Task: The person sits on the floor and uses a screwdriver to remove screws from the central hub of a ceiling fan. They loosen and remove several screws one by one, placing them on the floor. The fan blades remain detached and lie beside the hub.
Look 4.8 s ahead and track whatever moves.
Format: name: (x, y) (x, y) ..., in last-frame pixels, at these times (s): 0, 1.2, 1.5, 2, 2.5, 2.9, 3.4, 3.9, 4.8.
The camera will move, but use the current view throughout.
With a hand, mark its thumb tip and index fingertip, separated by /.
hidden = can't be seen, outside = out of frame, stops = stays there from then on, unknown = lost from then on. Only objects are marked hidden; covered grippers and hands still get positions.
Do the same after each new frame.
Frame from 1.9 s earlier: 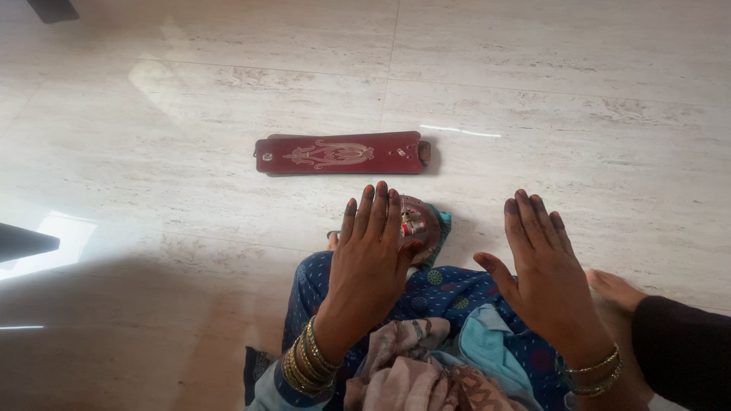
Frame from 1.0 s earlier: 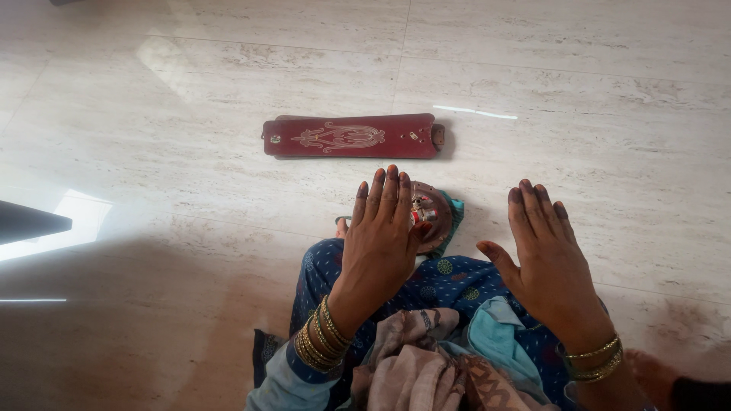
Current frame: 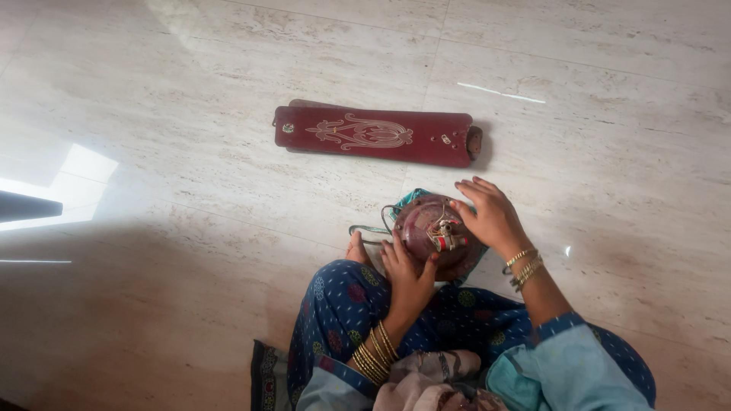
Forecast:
maroon fan blade with ornate pattern: (375, 135) (642, 167) (638, 233) (615, 254) (588, 249) (582, 254) (572, 264) (607, 296) (601, 274)
round maroon fan motor hub: (437, 234) (449, 242) (460, 230) (464, 219) (464, 219) (463, 220) (460, 219) (462, 216) (455, 223)
left hand: (437, 256)/(392, 229) (440, 270)/(406, 236) (445, 256)/(417, 230) (474, 262)/(463, 260) (490, 270)/(493, 267) (430, 227)/(426, 211) (427, 233)/(429, 227) (427, 229)/(428, 222) (409, 206)/(410, 204)
right hand: (452, 204)/(457, 185) (569, 186)/(586, 203) (599, 228)/(576, 242) (574, 245)/(550, 255) (544, 274)/(530, 270) (528, 276)/(525, 265) (516, 284)/(514, 276) (538, 287)/(536, 283) (541, 296)/(542, 288)

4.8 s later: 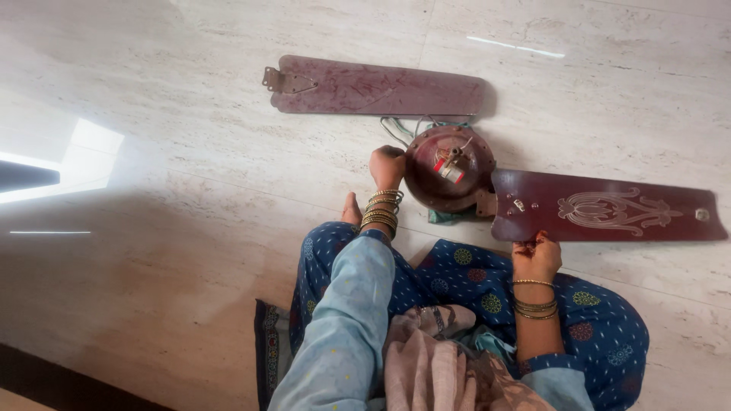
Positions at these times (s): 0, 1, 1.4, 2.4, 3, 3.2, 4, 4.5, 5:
round maroon fan motor hub: (449, 168) (449, 169) (448, 165) (451, 165) (451, 165) (451, 165) (455, 163) (444, 157) (448, 151)
left hand: (400, 155)/(402, 152) (405, 177)/(402, 174) (399, 176)/(397, 165) (459, 211)/(467, 204) (452, 226)/(456, 224) (453, 227)/(456, 223) (420, 190)/(420, 175) (402, 181)/(400, 171) (416, 175)/(407, 168)
right hand: (541, 236)/(542, 228) (544, 224)/(545, 218) (532, 223)/(540, 225) (470, 218)/(470, 207) (480, 221)/(480, 215) (486, 219)/(487, 212) (489, 216)/(488, 211) (475, 223)/(482, 214) outside/(596, 388)

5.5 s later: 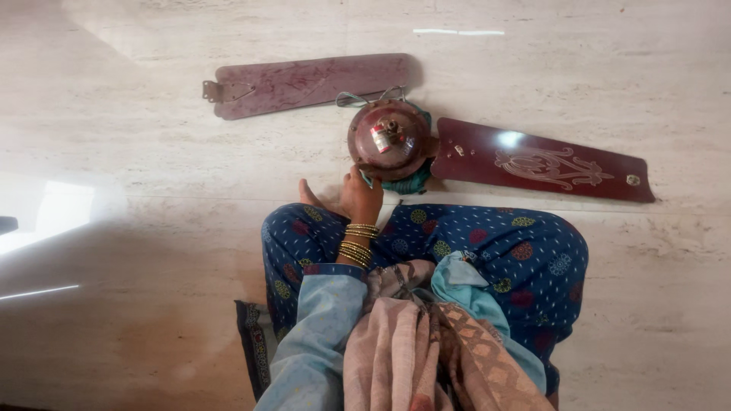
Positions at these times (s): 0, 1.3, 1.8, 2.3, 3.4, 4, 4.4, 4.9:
green-handled screwdriver: hidden (657, 228) (457, 172) (439, 188) (409, 155) (377, 151) (370, 148) (369, 146)
left hand: (377, 177)/(361, 169) (458, 352)/(463, 327) (395, 202)/(396, 200) (405, 206)/(406, 200) (367, 171)/(362, 162) stops
right hand: (520, 337)/(524, 306) (633, 244)/(642, 233) (439, 180)/(448, 167) (441, 185)/(436, 176) (412, 157)/(422, 143) (384, 154)/(383, 135) (380, 153)/(373, 135) (361, 146)/(368, 133)

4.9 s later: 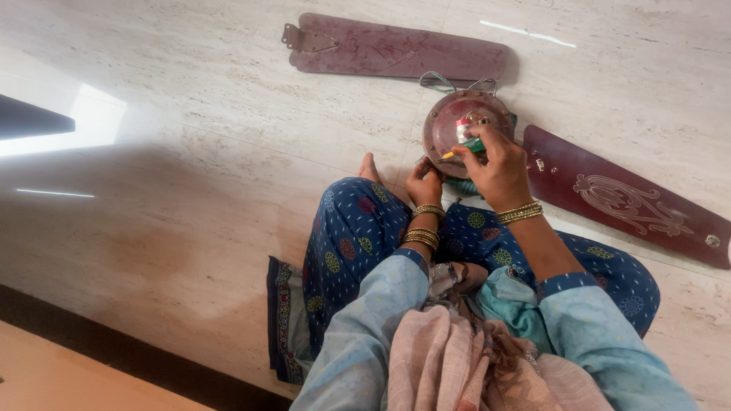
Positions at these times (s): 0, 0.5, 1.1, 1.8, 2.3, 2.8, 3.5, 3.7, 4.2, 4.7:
green-handled screwdriver: (466, 148) (468, 156) (563, 151) (622, 245) (528, 203) (539, 162) (520, 157) (517, 157) (526, 156) (519, 162)
left hand: (432, 166)/(429, 158) (433, 166)/(431, 158) (443, 177)/(442, 177) (483, 209)/(485, 204) (491, 198)/(500, 196) (525, 185)/(521, 184) (523, 185)/(519, 186) (525, 183)/(521, 186) (522, 186)/(524, 186) (520, 189)/(518, 188)
right hand: (457, 147)/(470, 134) (462, 161)/(456, 151) (588, 145)/(605, 132) (681, 211)/(665, 204) (509, 201)/(519, 199) (526, 163)/(535, 160) (513, 161)/(520, 159) (512, 163)/(517, 159) (515, 157)/(524, 159) (511, 160)/(514, 160)

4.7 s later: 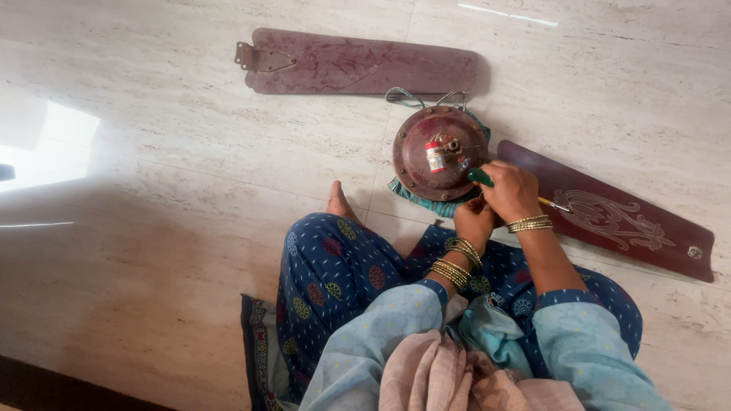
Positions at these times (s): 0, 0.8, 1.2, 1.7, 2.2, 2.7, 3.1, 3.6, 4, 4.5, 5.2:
maroon fan blade with ornate pattern: (598, 213) (593, 226) (594, 236) (594, 228) (595, 231) (646, 227) (602, 210) (600, 222) (595, 224) (596, 232) (586, 224)
green-handled screwdriver: (484, 179) (495, 173) (504, 172) (505, 173) (565, 162) (681, 208) (666, 229) (584, 202) (539, 187) (507, 187) (499, 185)
left hand: (490, 203)/(489, 201) (482, 206)/(484, 204) (484, 206)/(486, 205) (484, 204)/(488, 201) (487, 208)/(473, 192) (511, 192)/(509, 185) (505, 152)/(511, 148) (480, 171)/(481, 164) (472, 218)/(473, 214) (469, 215)/(470, 212) (460, 208)/(457, 205)
right hand: (476, 178)/(480, 178) (480, 176)/(487, 172) (487, 172)/(496, 173) (487, 173)/(497, 172) (534, 155)/(537, 155) (696, 160)/(693, 162) (687, 176)/(684, 181) (566, 170)/(569, 170) (511, 182)/(513, 178) (485, 187)/(488, 183) (479, 188)/(481, 183)

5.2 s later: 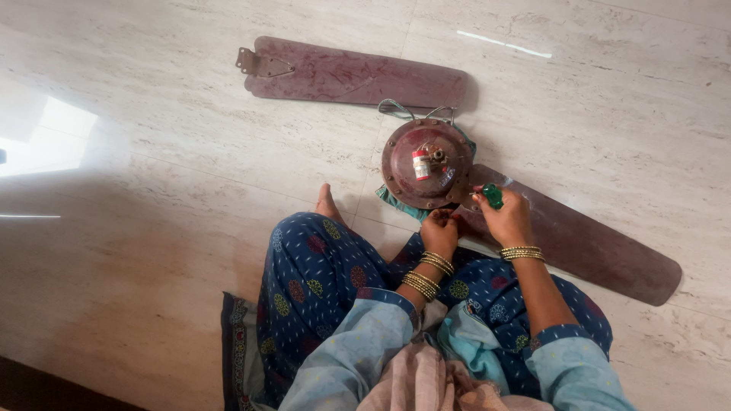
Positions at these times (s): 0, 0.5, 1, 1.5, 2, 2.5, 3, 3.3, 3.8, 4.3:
green-handled screwdriver: (493, 196) (486, 193) (489, 192) (486, 191) (480, 195) (471, 200) stops
right hand: (475, 198)/(477, 193) (469, 192)/(473, 187) (472, 190)/(474, 187) (471, 190)/(475, 188) (467, 194)/(469, 188) (465, 198)/(462, 190) (459, 195)/(464, 191) (461, 195)/(464, 189) (454, 197)/(463, 193) (454, 194)/(462, 191)

